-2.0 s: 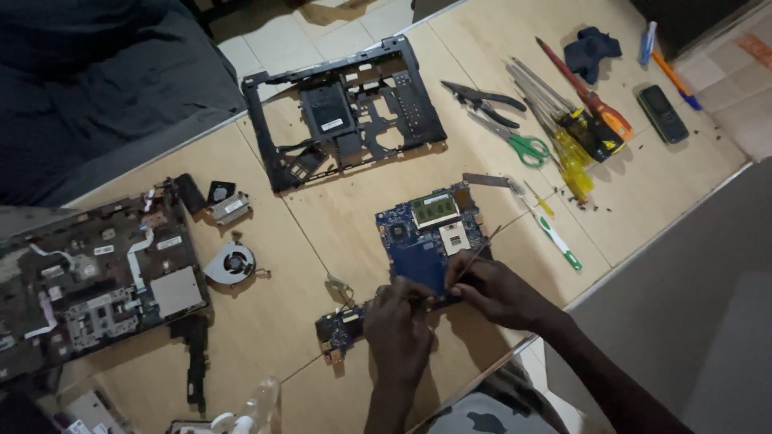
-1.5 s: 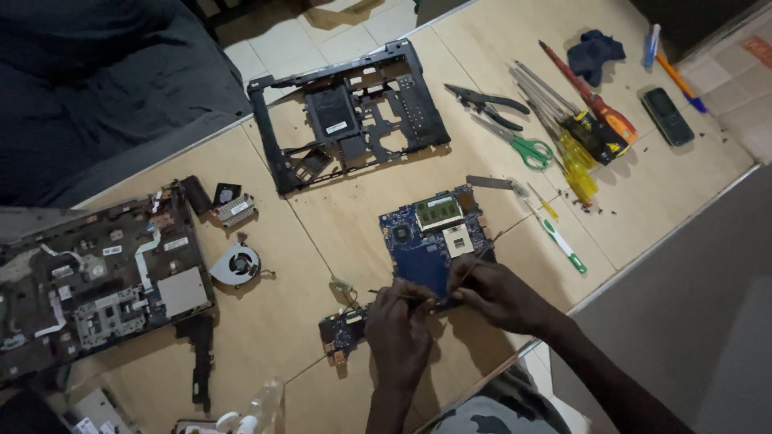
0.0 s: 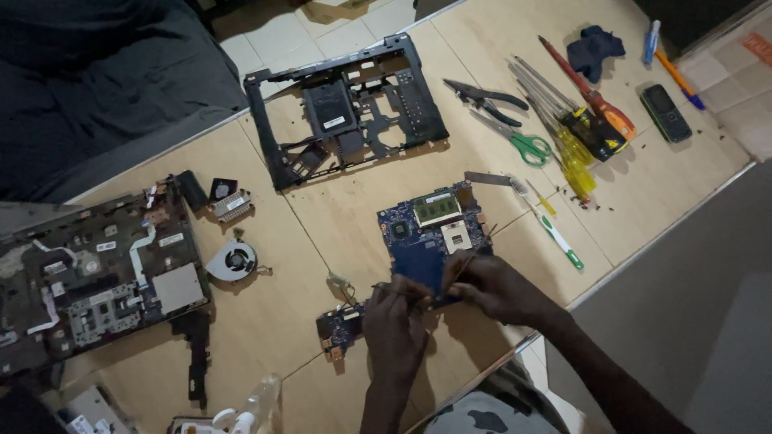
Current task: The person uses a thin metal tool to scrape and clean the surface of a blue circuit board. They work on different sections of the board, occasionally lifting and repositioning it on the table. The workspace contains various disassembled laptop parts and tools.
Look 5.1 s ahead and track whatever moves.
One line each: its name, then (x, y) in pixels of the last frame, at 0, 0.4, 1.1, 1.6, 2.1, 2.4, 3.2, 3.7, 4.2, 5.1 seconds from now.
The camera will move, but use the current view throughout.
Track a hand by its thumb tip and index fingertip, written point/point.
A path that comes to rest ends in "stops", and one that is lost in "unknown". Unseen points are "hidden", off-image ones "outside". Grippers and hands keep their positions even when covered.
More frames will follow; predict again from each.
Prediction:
thin metal tool: (469, 259) (468, 263) (472, 261) (462, 266) (460, 267) (457, 268) (454, 273) (465, 273) (463, 295) (454, 301)
thin metal tool: (401, 292) (396, 294) (387, 308) (389, 304) (392, 302) (390, 299) (388, 305) (372, 323) (361, 324) (368, 324)
left hand: (419, 308)/(428, 296) (424, 298)/(425, 298) (397, 304)/(407, 302) (411, 307)/(414, 303) (408, 314)/(419, 301) (402, 313)/(409, 299) (404, 316)/(414, 303) (386, 317)/(388, 318) stops
right hand: (450, 290)/(446, 291) (446, 291)/(446, 293) (444, 288)/(445, 290) (441, 293)/(439, 291) (438, 289)/(437, 292) (436, 290)/(436, 290) (441, 291)/(438, 291) (440, 290)/(440, 293) (435, 314)/(430, 314) (434, 313)/(431, 310)

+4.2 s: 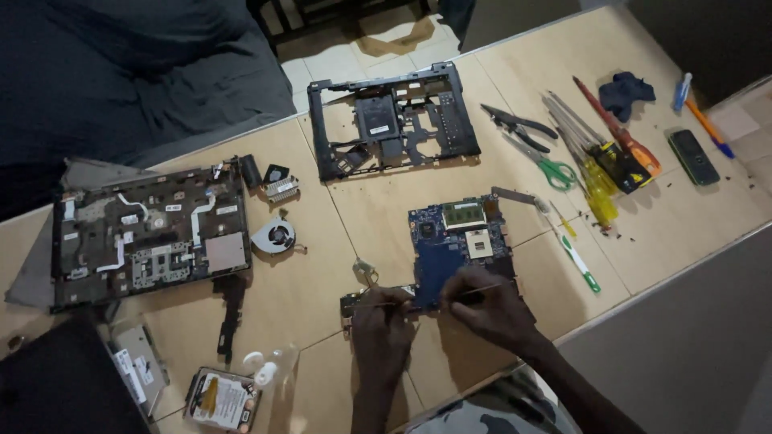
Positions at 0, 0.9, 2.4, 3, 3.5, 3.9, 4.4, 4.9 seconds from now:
thin metal tool: (479, 289) (470, 295) (443, 253) (449, 253) (454, 252) (458, 252) (454, 258) (447, 271)
thin metal tool: (381, 304) (388, 305) (390, 281) (391, 281) (392, 280) (396, 282) (393, 293) (387, 294)
left hand: (404, 305)/(404, 302) (408, 304)/(409, 301) (403, 271)/(403, 266) (410, 277)/(407, 277) (409, 274)/(409, 272) (410, 276)/(410, 274) (423, 279)/(410, 274) (419, 273)/(407, 278)
right hand: (450, 305)/(446, 303) (449, 305)/(448, 300) (437, 269)/(439, 266) (449, 263)/(448, 261) (452, 262)/(449, 256) (447, 259)/(445, 256) (438, 268)/(440, 263) (433, 281)/(434, 267)

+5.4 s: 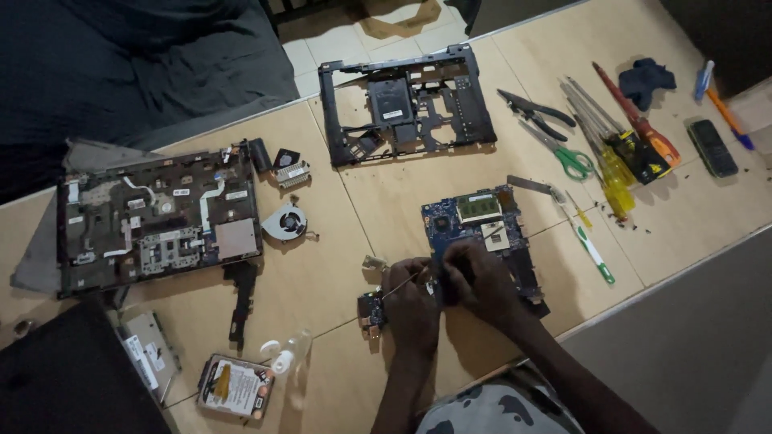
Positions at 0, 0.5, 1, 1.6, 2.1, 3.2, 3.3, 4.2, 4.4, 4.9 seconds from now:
thin metal tool: hidden hidden hidden (461, 263) hidden (486, 299) (487, 296) (486, 290) (483, 292) (472, 271)
thin metal tool: (404, 282) (404, 282) (408, 280) (404, 282) (400, 281) (392, 318) stops
left hand: (432, 265)/(423, 268) (431, 265)/(422, 270) (429, 266)/(422, 269) (414, 281)/(421, 273) (418, 292)/(425, 275) (412, 300)/(414, 296) stops
right hand: (448, 267)/(447, 257) (448, 266)/(446, 260) (454, 262)/(450, 256) (451, 267)/(453, 261) (456, 274)/(456, 277) (447, 293)/(458, 295) (450, 293)/(459, 293) (447, 286)/(460, 291) (445, 287)/(457, 292) (446, 284)/(450, 282)

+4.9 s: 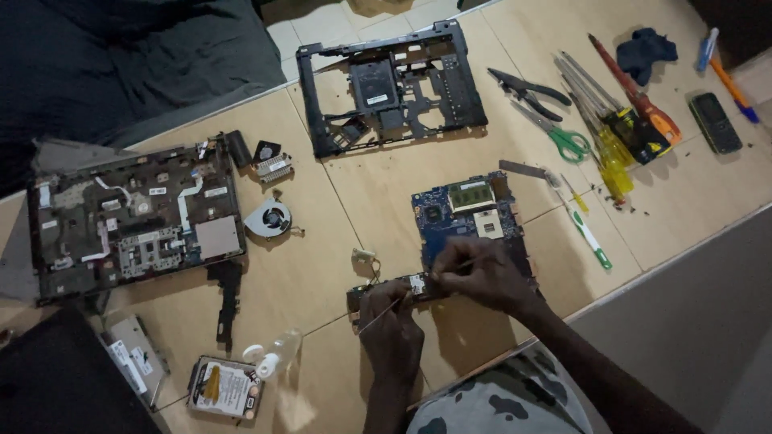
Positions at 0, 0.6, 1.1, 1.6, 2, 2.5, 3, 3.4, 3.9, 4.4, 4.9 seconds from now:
thin metal tool: (462, 265) (449, 254) (446, 259) (447, 258) (445, 262) (450, 261) (452, 266) (455, 267) (455, 264) (448, 270) (455, 280)

